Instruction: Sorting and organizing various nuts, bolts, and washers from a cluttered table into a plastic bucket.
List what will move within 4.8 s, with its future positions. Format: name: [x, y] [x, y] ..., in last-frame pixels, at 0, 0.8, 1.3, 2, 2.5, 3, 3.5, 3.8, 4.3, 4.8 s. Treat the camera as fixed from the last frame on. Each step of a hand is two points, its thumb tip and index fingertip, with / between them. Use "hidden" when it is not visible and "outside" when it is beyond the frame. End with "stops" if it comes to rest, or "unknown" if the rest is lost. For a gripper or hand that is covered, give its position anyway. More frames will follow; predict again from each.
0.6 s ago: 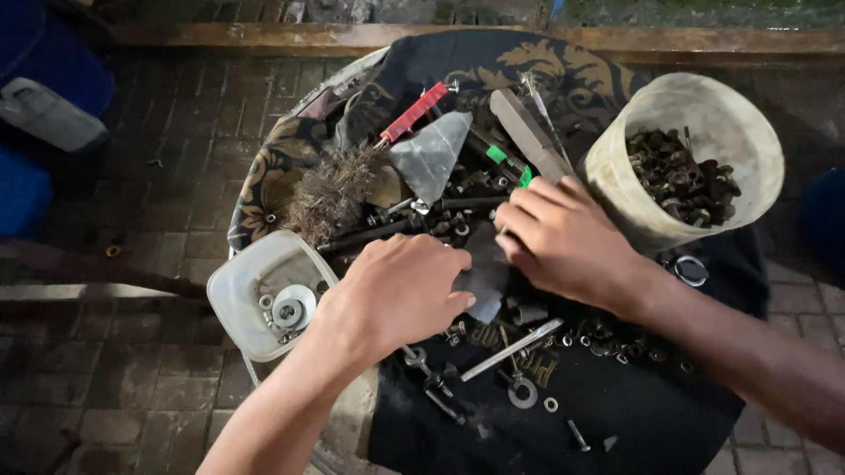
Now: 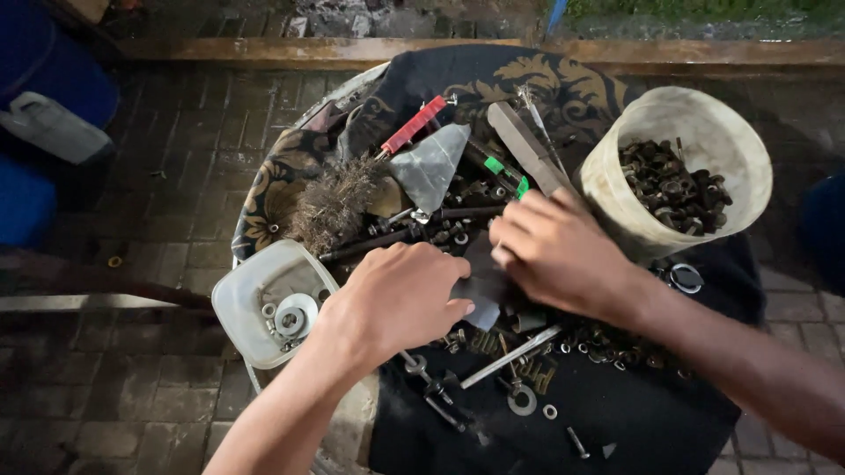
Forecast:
small silver nut: hidden [561, 238] [593, 241] [590, 254] [586, 255] [583, 258] [564, 236] [520, 192] [576, 225] hidden
short black bolt: hidden [557, 224] hidden hidden [561, 228] [559, 224] [579, 235] hidden hidden hidden
folded sheet of sandpaper: [482, 290] [482, 290] [482, 290] [482, 290] [482, 290] [482, 290] [482, 290] [482, 290] [646, 142] [635, 219]
left hand: [458, 296]/[461, 273] [554, 252]/[561, 208] [575, 253]/[577, 248] [582, 256]/[587, 246] [580, 252]/[577, 254] [569, 244]/[575, 251] [557, 235]/[553, 227] [518, 192]/[527, 179] [558, 221]/[567, 220] [551, 225]/[566, 225]
right hand: [492, 247]/[504, 247] [566, 222]/[587, 217] [566, 250]/[564, 229] [579, 255]/[636, 280] [566, 239]/[570, 232] [565, 247]/[563, 229] [534, 221]/[535, 221] [476, 283]/[516, 233] [641, 177]/[668, 187] [571, 299]/[567, 301]

